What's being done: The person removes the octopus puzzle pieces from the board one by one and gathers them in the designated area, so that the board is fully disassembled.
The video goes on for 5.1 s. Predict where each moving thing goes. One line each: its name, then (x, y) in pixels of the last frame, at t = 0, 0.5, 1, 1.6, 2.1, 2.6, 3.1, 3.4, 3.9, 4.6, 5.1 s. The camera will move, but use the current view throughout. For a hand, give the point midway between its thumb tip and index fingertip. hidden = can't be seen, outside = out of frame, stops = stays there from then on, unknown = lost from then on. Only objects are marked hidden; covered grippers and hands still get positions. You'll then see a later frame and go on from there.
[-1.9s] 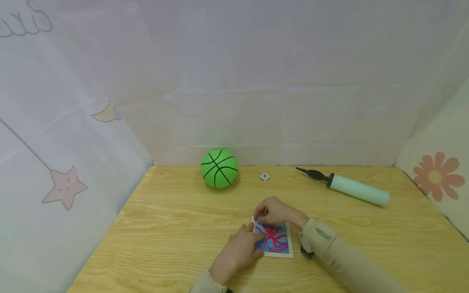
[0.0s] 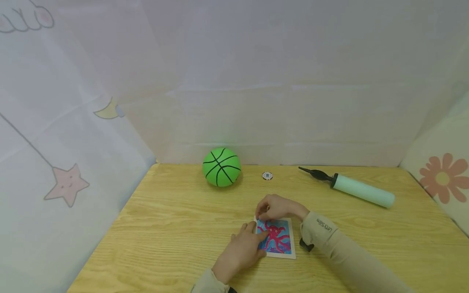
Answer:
blue and pink jigsaw piece: (262, 225) (262, 225) (262, 225) (262, 225) (262, 225) (262, 225) (261, 224) (261, 223) (261, 221) (273, 213) (299, 212)
right hand: (253, 219) (252, 217) (253, 216) (252, 218) (253, 220) (254, 219) (253, 218) (253, 219) (254, 217) (268, 208) (294, 207)

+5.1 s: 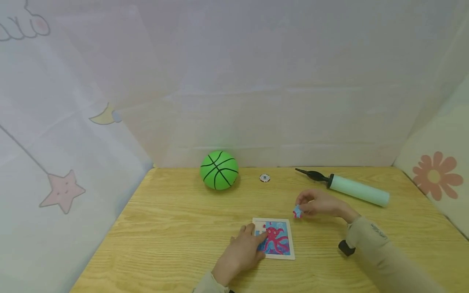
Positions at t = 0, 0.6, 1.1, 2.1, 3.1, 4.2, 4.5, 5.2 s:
blue and pink jigsaw piece: (297, 212) (309, 218) (309, 218) (308, 218) (307, 220) hidden hidden hidden
right hand: (292, 208) (303, 213) (301, 213) (300, 213) (267, 216) (257, 226) stops

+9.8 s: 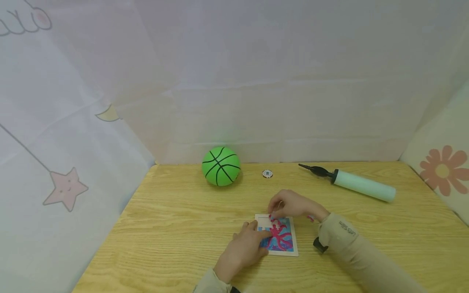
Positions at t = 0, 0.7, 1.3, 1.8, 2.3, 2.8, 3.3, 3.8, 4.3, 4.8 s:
blue and pink jigsaw piece: (276, 217) (296, 218) (322, 216) (332, 215) (334, 215) (332, 214) (331, 215) (331, 215) hidden hidden
right hand: (265, 215) (283, 212) (308, 211) (319, 211) (321, 212) (319, 211) (317, 208) (290, 207) (271, 213) (270, 217)

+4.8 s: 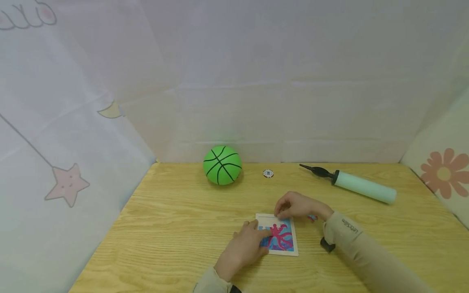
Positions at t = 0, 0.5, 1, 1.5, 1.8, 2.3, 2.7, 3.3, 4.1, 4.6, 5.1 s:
blue and pink jigsaw piece: (285, 222) (285, 221) (285, 220) (286, 220) (285, 221) (286, 222) (286, 221) (286, 221) (286, 219) (300, 217) (331, 210)
right hand: (271, 217) (275, 221) (274, 220) (273, 220) (272, 220) (273, 221) (273, 222) (276, 225) (275, 213) (291, 209) (323, 205)

